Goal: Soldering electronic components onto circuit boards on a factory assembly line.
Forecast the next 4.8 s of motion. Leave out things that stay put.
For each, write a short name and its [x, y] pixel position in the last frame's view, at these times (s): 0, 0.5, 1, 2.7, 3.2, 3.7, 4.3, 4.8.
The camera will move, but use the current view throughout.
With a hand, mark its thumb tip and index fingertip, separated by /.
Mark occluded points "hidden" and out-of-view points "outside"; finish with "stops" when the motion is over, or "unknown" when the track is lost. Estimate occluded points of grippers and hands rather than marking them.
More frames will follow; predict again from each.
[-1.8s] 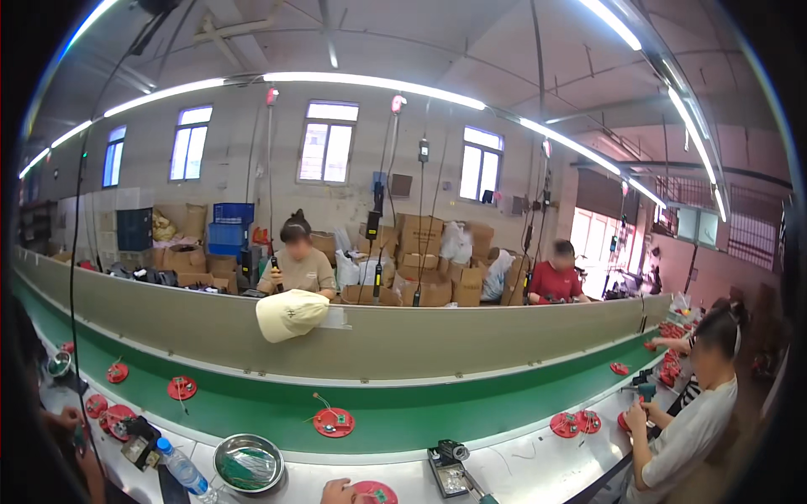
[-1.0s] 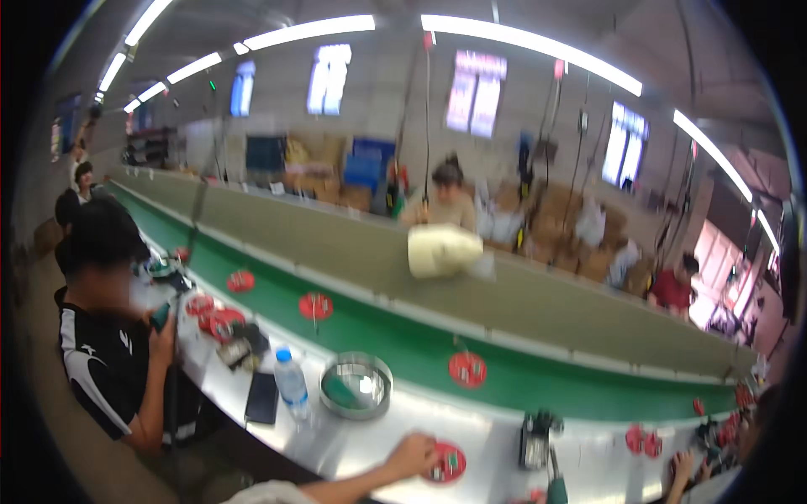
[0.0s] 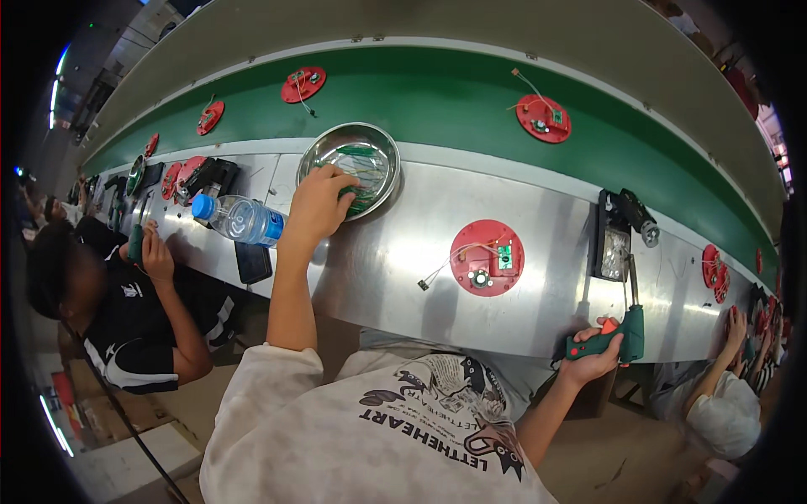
green soldering gun: [632, 330] [630, 332] [631, 329] [557, 331] [582, 336] [597, 329] [596, 326] [568, 339]
left hand: [346, 195]/[353, 184] [356, 181]/[356, 176] [340, 155]/[342, 151] [485, 264]/[490, 257] [484, 264]/[489, 257] [487, 264]/[489, 258] [485, 268]/[482, 266] [488, 266]/[486, 264]
right hand: [623, 335]/[610, 318] [622, 336]/[608, 319] [621, 335]/[608, 320] [538, 349]/[540, 328] [566, 348]/[567, 326] [587, 340]/[571, 326] [587, 339]/[571, 325] [553, 351]/[558, 327]

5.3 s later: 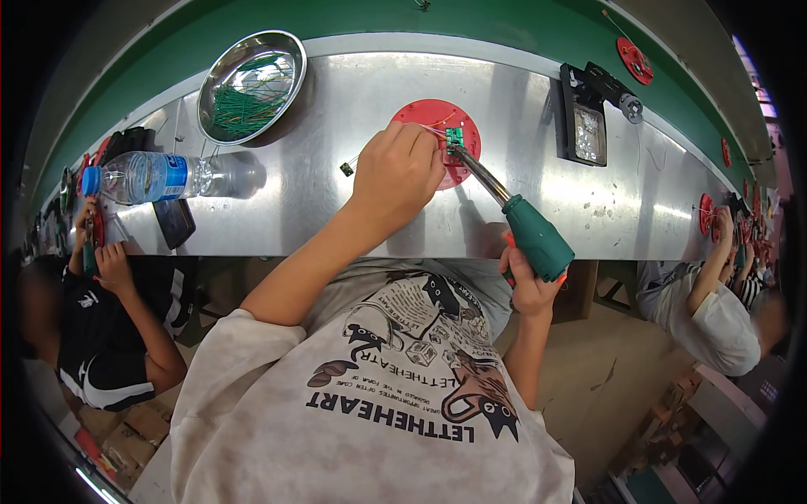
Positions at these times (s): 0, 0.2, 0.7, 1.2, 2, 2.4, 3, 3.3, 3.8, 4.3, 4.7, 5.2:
green soldering gun: [532, 229] [539, 225] [609, 240] hidden hidden [590, 223] [592, 238] [590, 252] [606, 255] [609, 237] stops
red disc with circuit board: [438, 142] [438, 142] [438, 142] [438, 142] [438, 142] [438, 142] outside outside stops
red disc with circuit board: outside outside outside outside outside outside outside [520, 1] [485, 62] [398, 130] stops
left hand: [437, 153]/[429, 153] [439, 154]/[431, 154] [460, 173]/[454, 163] [463, 176]/[457, 148] [469, 181]/[461, 162] [434, 160]/[433, 152] [435, 11]/outside outside [484, 54]/[493, 38] [333, 82]/[335, 65] [269, 97]/[262, 94] [251, 72]/[250, 66]
right hand: [513, 249]/[511, 228] [518, 247]/[518, 226] [592, 238]/[581, 229] [557, 178]/[539, 167] [520, 153]/[521, 145] [575, 234]/[564, 216] [574, 245]/[573, 221] [575, 260]/[569, 233] [592, 263]/[586, 235] [595, 246]/[583, 220] [600, 251]/[589, 226] [593, 254]/[581, 229]

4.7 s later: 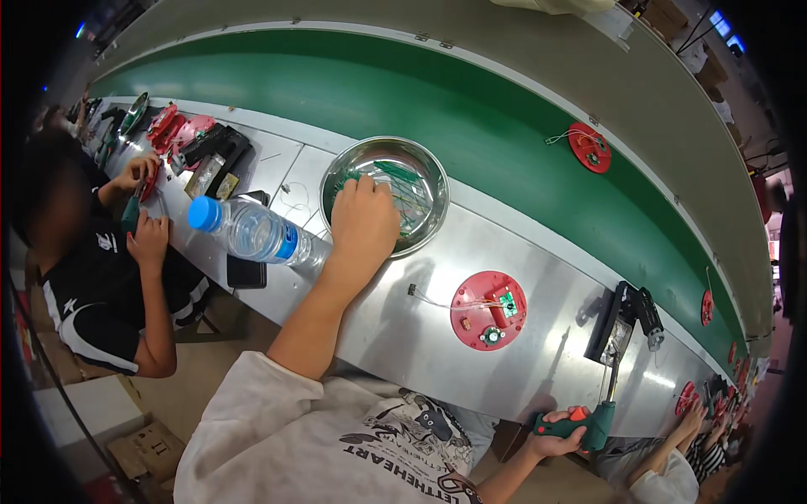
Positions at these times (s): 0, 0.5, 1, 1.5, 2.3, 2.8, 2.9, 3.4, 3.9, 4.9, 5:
green soldering gun: [600, 423] [596, 425] [560, 407] [564, 384] [573, 383] [577, 390] [577, 390] [565, 390] [563, 385] [586, 387] [587, 386]
thin green wire: hidden [417, 188] [487, 323] [494, 308] [494, 308] [494, 307] [494, 306] hidden hidden hidden hidden
left hand: [389, 207]/[383, 200] [403, 200]/[406, 194] [468, 326]/[474, 322] [478, 319]/[480, 318] [480, 316]/[473, 324] [479, 318]/[477, 320] [477, 320]/[482, 314] [487, 319]/[496, 314] stops
right hand: [586, 429]/[584, 407] [579, 431]/[577, 408] [536, 419]/[543, 385] [536, 399]/[549, 372] [551, 399]/[550, 374] [553, 405]/[552, 379] [553, 407]/[553, 380] [539, 403]/[548, 374] [537, 400]/[547, 370] [570, 401]/[565, 375] [571, 399]/[565, 375]

